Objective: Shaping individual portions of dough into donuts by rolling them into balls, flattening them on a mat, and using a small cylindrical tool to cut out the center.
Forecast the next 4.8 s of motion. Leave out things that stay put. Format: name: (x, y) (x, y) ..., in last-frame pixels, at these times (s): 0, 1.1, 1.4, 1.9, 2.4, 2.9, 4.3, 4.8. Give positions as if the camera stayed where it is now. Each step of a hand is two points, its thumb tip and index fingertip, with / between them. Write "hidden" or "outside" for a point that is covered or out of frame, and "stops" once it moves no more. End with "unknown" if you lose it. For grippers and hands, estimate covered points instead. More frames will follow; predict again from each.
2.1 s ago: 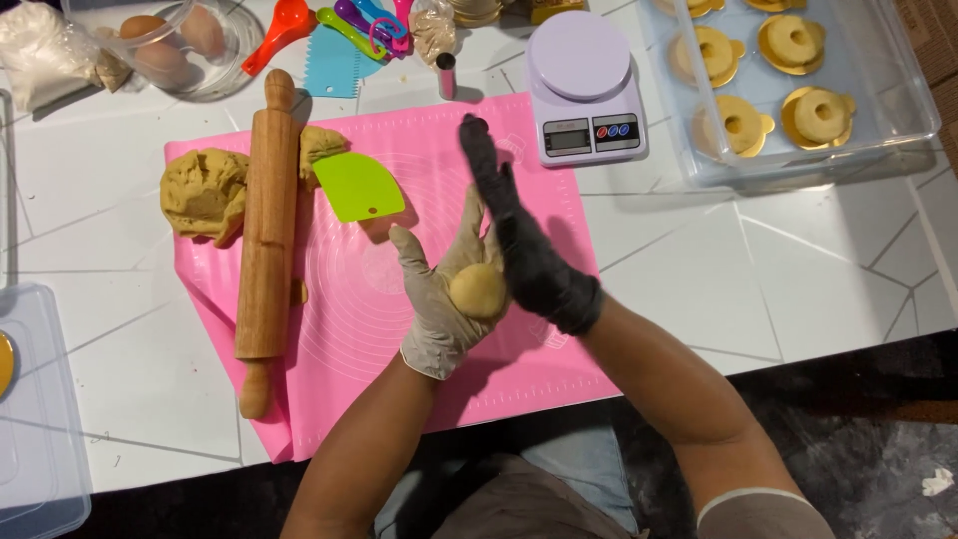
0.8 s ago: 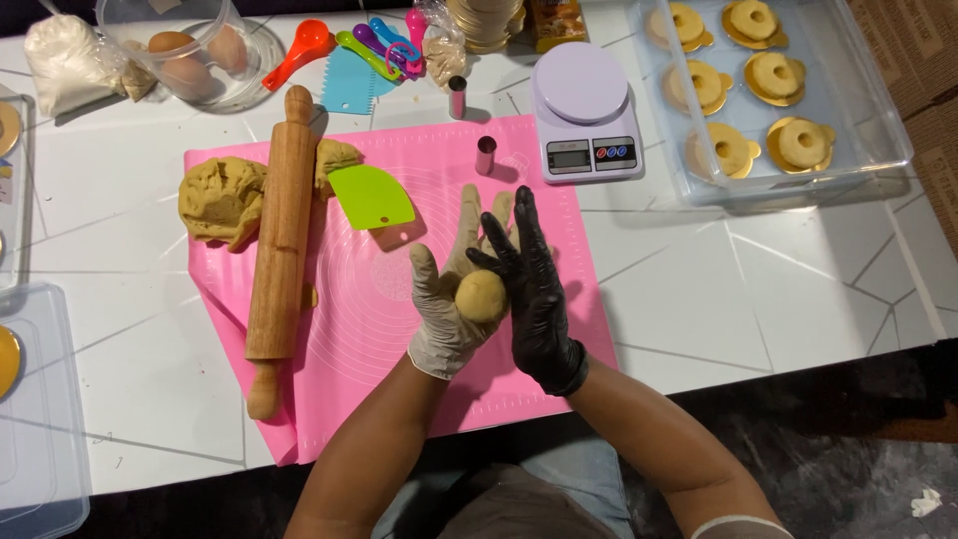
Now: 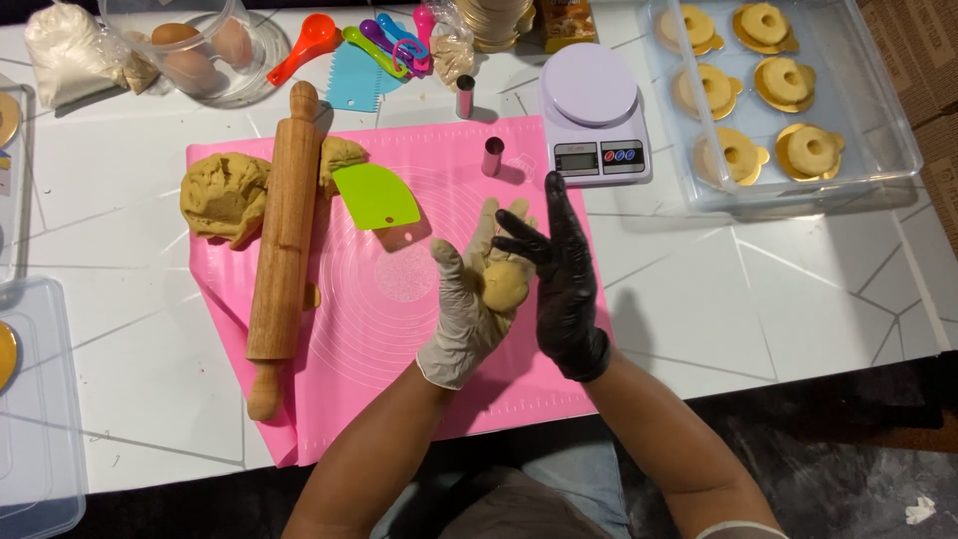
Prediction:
left hand: (435, 240)/(499, 201) (424, 239)/(500, 201) (423, 239)/(503, 200) (426, 246)/(504, 205) (435, 247)/(519, 214) (438, 241)/(523, 215) (438, 236)/(517, 220) (432, 249)/(521, 213)
right hand: (589, 271)/(557, 181) (585, 307)/(548, 207) (585, 309)/(549, 209) (582, 305)/(545, 205) (574, 254)/(551, 193) (572, 279)/(534, 177) (528, 320)/(501, 193) (575, 311)/(524, 198)

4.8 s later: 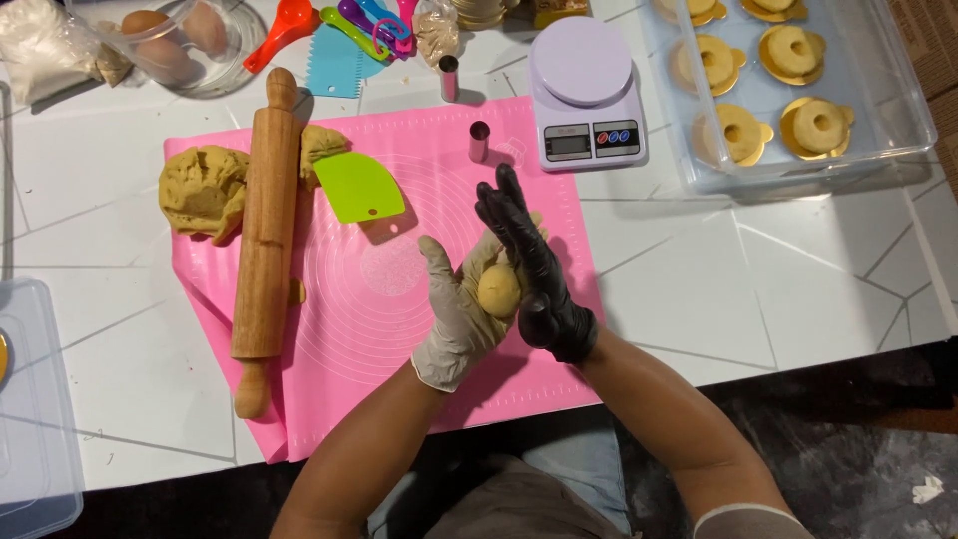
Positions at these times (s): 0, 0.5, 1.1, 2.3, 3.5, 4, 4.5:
small round dough portion: (498, 290) (494, 288) (490, 285) (491, 283) (460, 270) (454, 268) (411, 252)
round gold cake board: hidden hidden outside outside outside outside (532, 99)
left hand: (415, 243)/(507, 204) (417, 248)/(494, 198) (401, 242)/(489, 190) (418, 232)/(492, 194) (377, 219)/(474, 174) (378, 212)/(470, 172) (313, 218)/(400, 156)
right hand: (555, 310)/(504, 190) (577, 302)/(542, 195) (510, 334)/(520, 238) (478, 325)/(488, 246) outside outside (578, 87)/(584, 67)

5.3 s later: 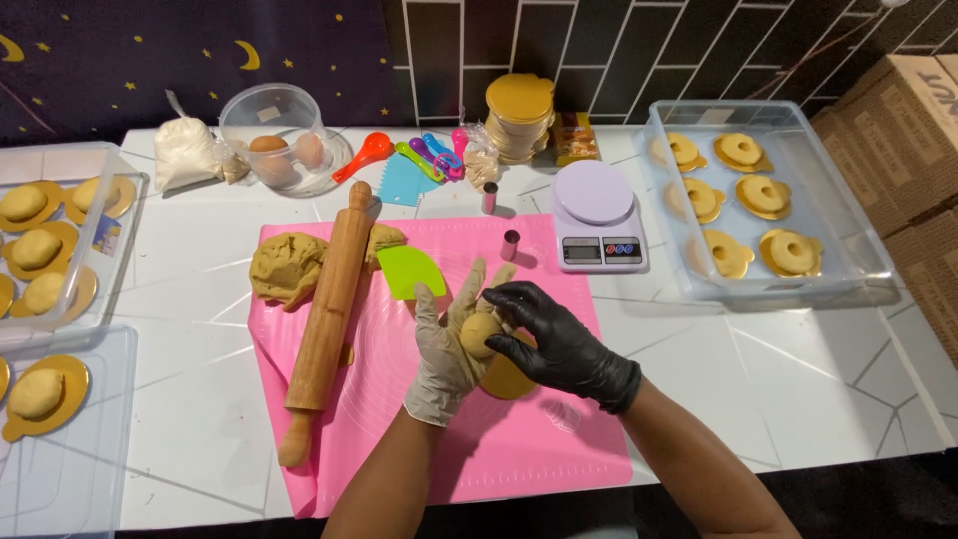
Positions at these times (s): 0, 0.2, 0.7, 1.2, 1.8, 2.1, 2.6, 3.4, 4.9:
small round dough portion: (481, 334) (486, 338) (512, 351) stops
left hand: (413, 288)/(482, 257) (423, 289)/(481, 261) (416, 278)/(445, 250) (475, 340)/(478, 308) (464, 353)/(475, 311) (466, 352)/(477, 309) stops
right hand: (488, 334)/(485, 297) (481, 346)/(481, 311) (502, 357)/(503, 324) (513, 379)/(506, 333) (514, 375)/(504, 330) (512, 393)/(501, 338) (507, 404)/(493, 347) (504, 406)/(495, 350) (501, 412)/(495, 352)

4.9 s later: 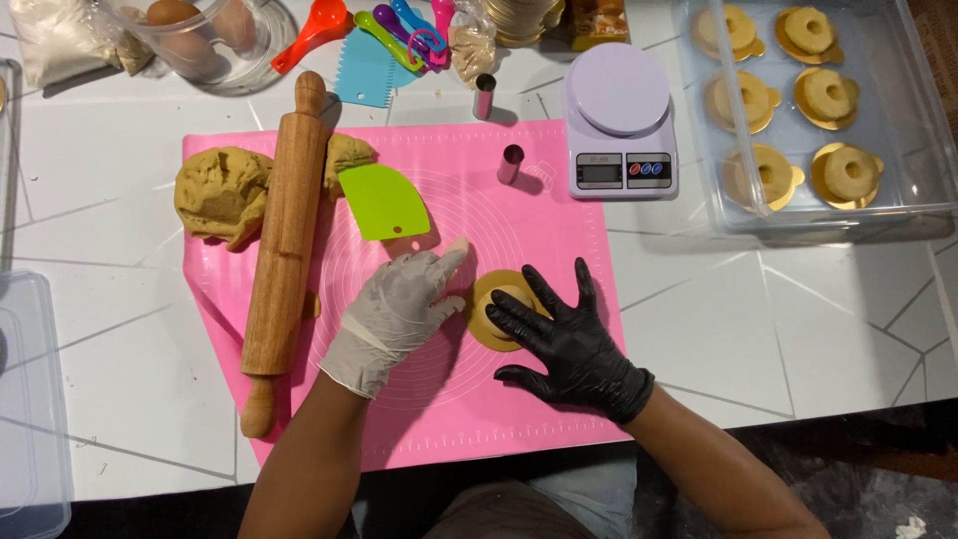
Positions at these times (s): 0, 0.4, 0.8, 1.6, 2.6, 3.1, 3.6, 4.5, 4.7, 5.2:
right hand: (497, 377)/(490, 310) (491, 380)/(483, 309) (490, 381)/(488, 307) (496, 384)/(489, 321) (478, 386)/(477, 317) (474, 379)/(476, 317) (481, 364)/(481, 311) (485, 352)/(484, 304) stops

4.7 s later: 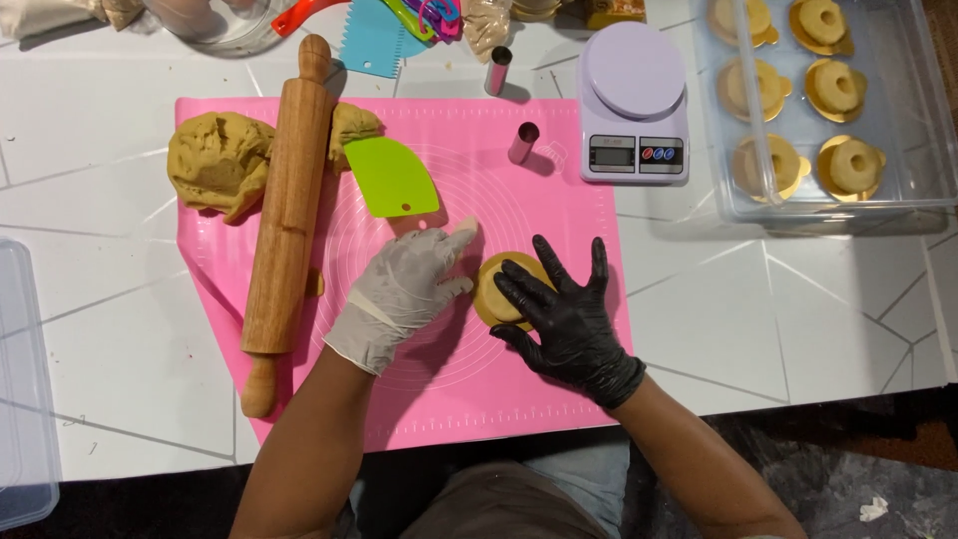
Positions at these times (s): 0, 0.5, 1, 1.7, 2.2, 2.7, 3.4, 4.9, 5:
right hand: (490, 330)/(495, 280) (495, 331)/(499, 279) (508, 336)/(509, 280) (517, 352)/(517, 296) (512, 358)/(517, 297) (500, 367)/(507, 302) (485, 378)/(491, 305) (497, 336)/(492, 284) (503, 330)/(495, 283)

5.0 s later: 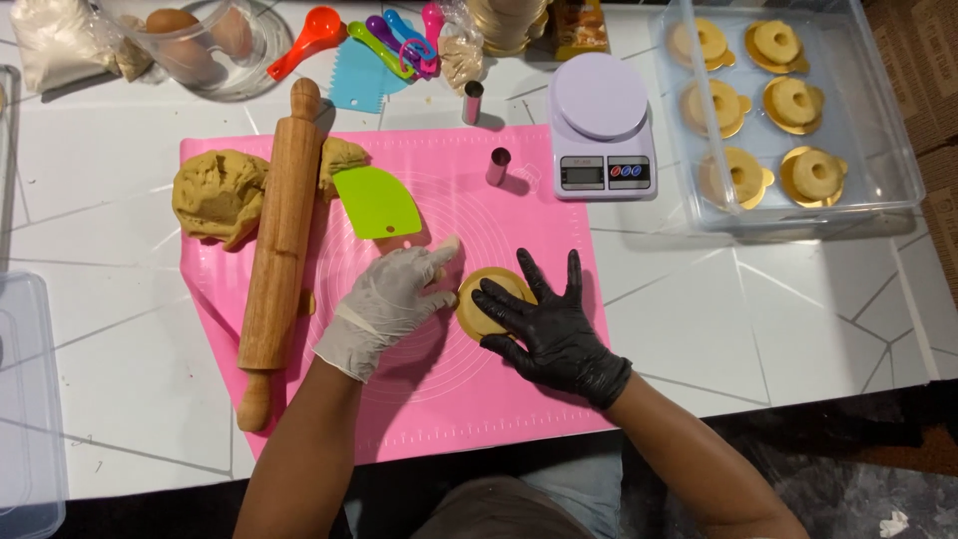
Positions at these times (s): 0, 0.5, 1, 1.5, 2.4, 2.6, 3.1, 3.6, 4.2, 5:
right hand: (486, 341)/(476, 297) (484, 345)/(477, 293) (470, 349)/(465, 291) (474, 365)/(467, 306) (484, 348)/(478, 295) (473, 350)/(469, 290) (470, 365)/(469, 306) (482, 375)/(479, 314) (485, 375)/(482, 317) (466, 360)/(466, 307)

